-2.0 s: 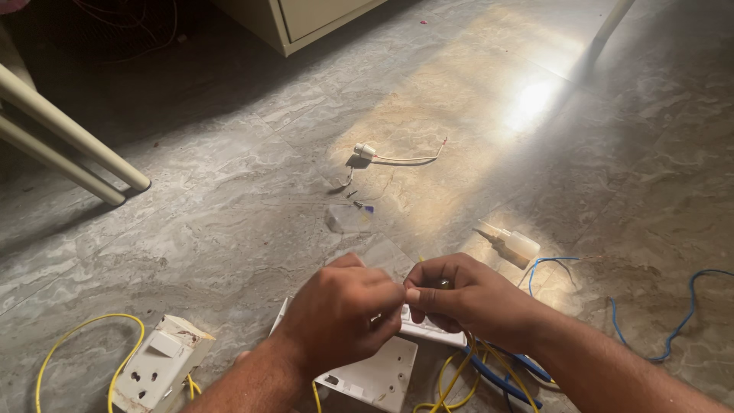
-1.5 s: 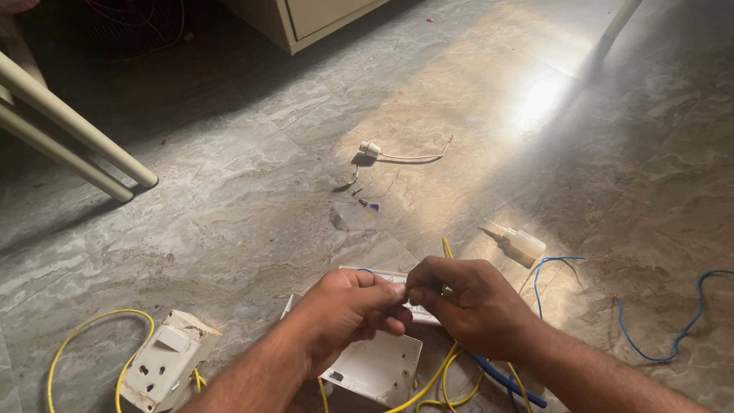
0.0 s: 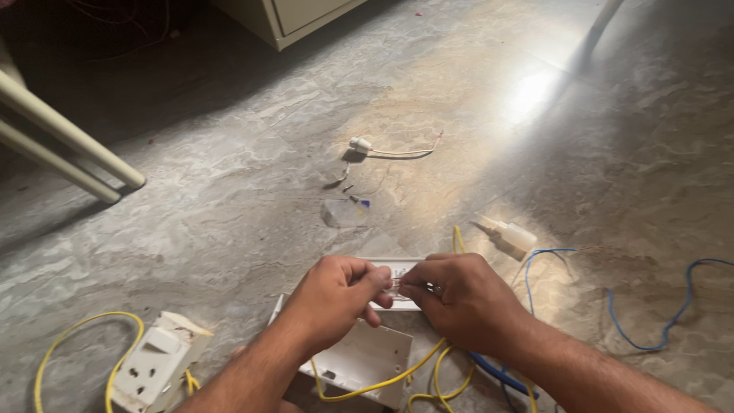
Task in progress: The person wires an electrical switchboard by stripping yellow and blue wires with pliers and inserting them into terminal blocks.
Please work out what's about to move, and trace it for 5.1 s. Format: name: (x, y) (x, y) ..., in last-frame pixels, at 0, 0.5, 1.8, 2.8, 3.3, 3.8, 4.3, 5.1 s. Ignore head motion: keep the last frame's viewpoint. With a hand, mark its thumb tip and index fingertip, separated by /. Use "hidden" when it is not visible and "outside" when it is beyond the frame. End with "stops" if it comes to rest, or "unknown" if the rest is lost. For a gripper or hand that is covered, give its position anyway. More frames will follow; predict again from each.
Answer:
left hand: (390, 276)/(388, 295) (395, 286)/(392, 292) (388, 286)/(385, 276) (389, 294)/(382, 292) (381, 287)/(384, 295) (388, 288)/(386, 297) (389, 283)/(381, 287) (362, 274)/(362, 255)
right hand: (410, 294)/(407, 289) (403, 294)/(401, 290) (402, 295)/(411, 299) (399, 297)/(404, 298) (400, 292)/(404, 293) (399, 296)/(403, 297) (397, 292)/(405, 297) (400, 282)/(406, 286)

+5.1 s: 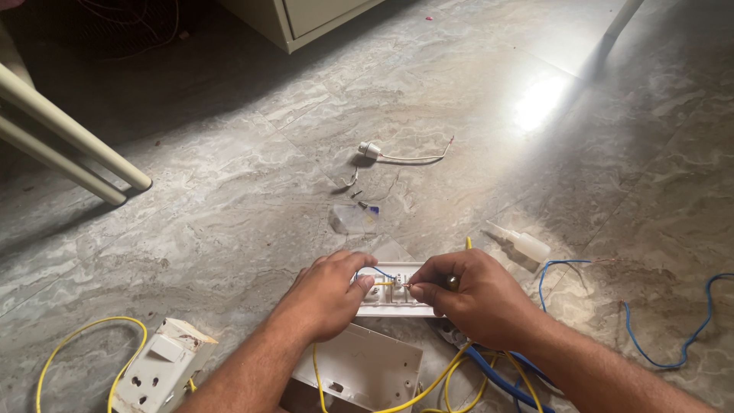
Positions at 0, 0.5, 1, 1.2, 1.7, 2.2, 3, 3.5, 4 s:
white switchboard plate: (396, 290) (402, 286) (415, 285) (422, 286) (439, 283) (446, 286) (461, 289) (462, 283) (465, 280)
yellow tester screwdriver: (452, 281) (456, 281) (472, 285) (491, 300) (510, 321) (521, 325) (551, 322) (516, 327) hidden
yellow wire: (456, 358) (459, 357) (499, 376) (512, 389) (507, 230) (508, 231) (519, 229) (517, 229) (518, 223)
left hand: (372, 282)/(370, 262) (381, 315)/(369, 256) (388, 268)/(397, 258) (376, 257)/(403, 257) (388, 261)/(412, 253) (397, 270)/(422, 244) (418, 276)/(438, 255) (406, 270)/(429, 246) (406, 273)/(427, 249)
right hand: (412, 292)/(418, 296) (413, 289)/(416, 285) (430, 282)/(421, 274) (449, 292)/(431, 283) (468, 322)/(466, 305) (476, 323)/(473, 313) (492, 328)/(475, 314) (465, 320)/(465, 306) (467, 324)/(472, 314)

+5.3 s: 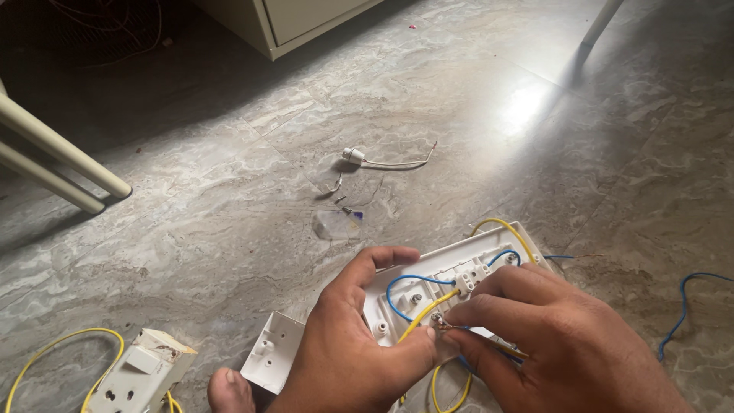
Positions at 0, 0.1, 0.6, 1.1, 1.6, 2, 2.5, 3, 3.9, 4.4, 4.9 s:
white switchboard plate: (453, 295) (454, 293) (457, 292) (460, 294) (372, 269) (379, 291) (388, 300) (403, 301) (413, 293) stops
yellow tester screwdriver: (505, 348) (501, 347) (509, 341) (517, 335) (525, 330) hidden hidden hidden outside (472, 412) hidden
yellow wire: (514, 232) (516, 232) (526, 240) (528, 243) (415, 306) (425, 330) (437, 368) (434, 354) (438, 362) (447, 335) (457, 354)
left hand: (426, 332)/(419, 267) (431, 332)/(422, 268) (429, 336)/(428, 263) (426, 339)/(427, 266) (338, 287)/(339, 242) (362, 299)/(344, 260) (422, 316)/(426, 286) (448, 307)/(449, 299) (363, 337)/(376, 305) outside outside
right hand: (458, 348)/(455, 328) (457, 348)/(455, 332) (448, 344)/(454, 333) (451, 345)/(456, 337) (473, 326)/(480, 320) (449, 328)/(464, 338) (403, 301)/(404, 321) (426, 299)/(434, 320) outside/(424, 407) outside unknown

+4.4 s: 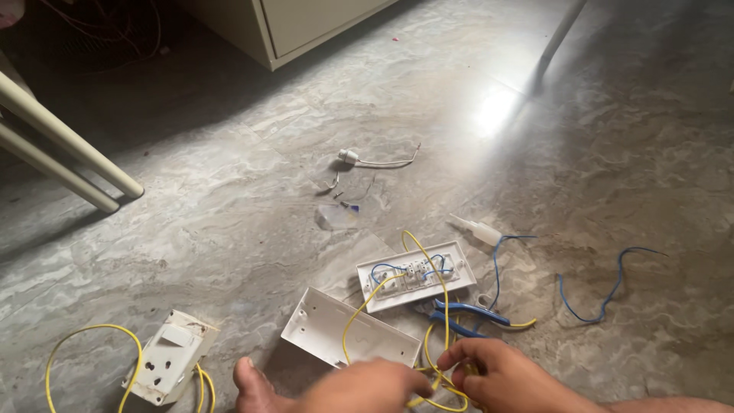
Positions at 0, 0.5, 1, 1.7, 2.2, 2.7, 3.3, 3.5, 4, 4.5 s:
blue-handled pliers: (456, 314) (456, 314) (456, 314) (456, 314) (456, 314) (456, 314) (456, 314) (456, 314) (499, 319) (547, 324)
yellow tester screwdriver: (468, 369) hidden hidden (468, 343) stops
yellow wire: (445, 310) (456, 319) (458, 303) (435, 248) (445, 270) (459, 295) (456, 292) (455, 297) (444, 301) (451, 297)
left hand: outside/(417, 387) (423, 410)/(435, 397) (471, 364)/(467, 363) (394, 241)/(401, 245) (438, 273)/(448, 273) (445, 280)/(449, 293) (431, 298)/(430, 290) (431, 303)/(433, 307) (433, 293)/(447, 297) (422, 290)/(414, 311)

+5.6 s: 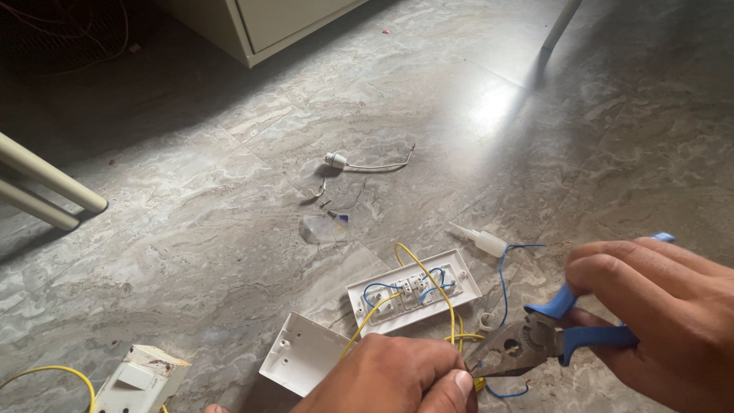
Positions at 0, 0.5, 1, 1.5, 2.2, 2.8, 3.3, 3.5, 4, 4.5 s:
blue-handled pliers: (550, 335) (589, 382) (592, 299) (538, 312) (569, 376) (632, 298) (548, 320) (538, 316) (599, 391) (583, 333)
yellow wire: (452, 321) (462, 324) (469, 319) (447, 302) (452, 317) (458, 312) (454, 308) (453, 307) (454, 312) (455, 314)
left hand: (459, 376)/(452, 399) (476, 410)/(458, 404) (429, 350)/(419, 368) (447, 356)/(453, 382) (450, 402)/(425, 400) (452, 379)/(430, 376) (446, 346)/(460, 390) (444, 341)/(461, 384) (441, 374)/(435, 371) (458, 402)/(447, 386)
right hand: (570, 330)/(580, 288) (625, 412)/(627, 380) (591, 318)/(570, 290) (558, 300)/(542, 257) (616, 391)/(584, 345) (625, 335)/(593, 298) (560, 320)/(540, 263) (558, 322)/(541, 264) (624, 405)/(581, 358) (604, 346)/(574, 288)

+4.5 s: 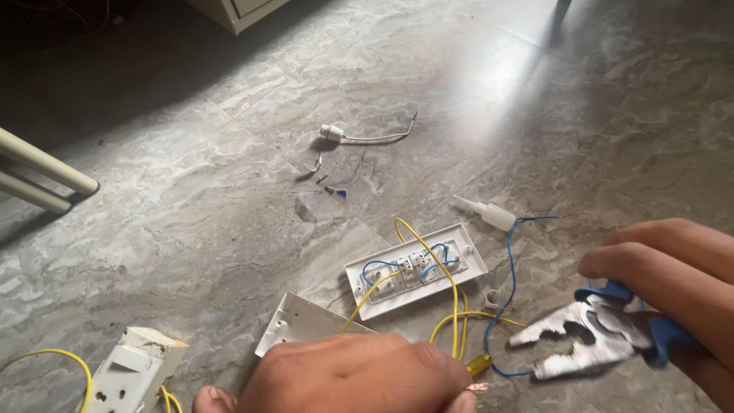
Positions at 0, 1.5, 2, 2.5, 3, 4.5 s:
blue-handled pliers: (608, 330) (625, 358) (586, 335) (672, 398) (665, 317) (558, 364)
left hand: outside/(445, 393) outside/(454, 407) (485, 404)/(463, 386) (424, 397)/(413, 379) outside/(475, 386) (435, 358)/(436, 357)
right hand: (630, 338)/(595, 274) (618, 376)/(590, 338) (594, 312)/(577, 254) (647, 389)/(612, 348) (658, 391)/(622, 368) (467, 354)/(474, 338)

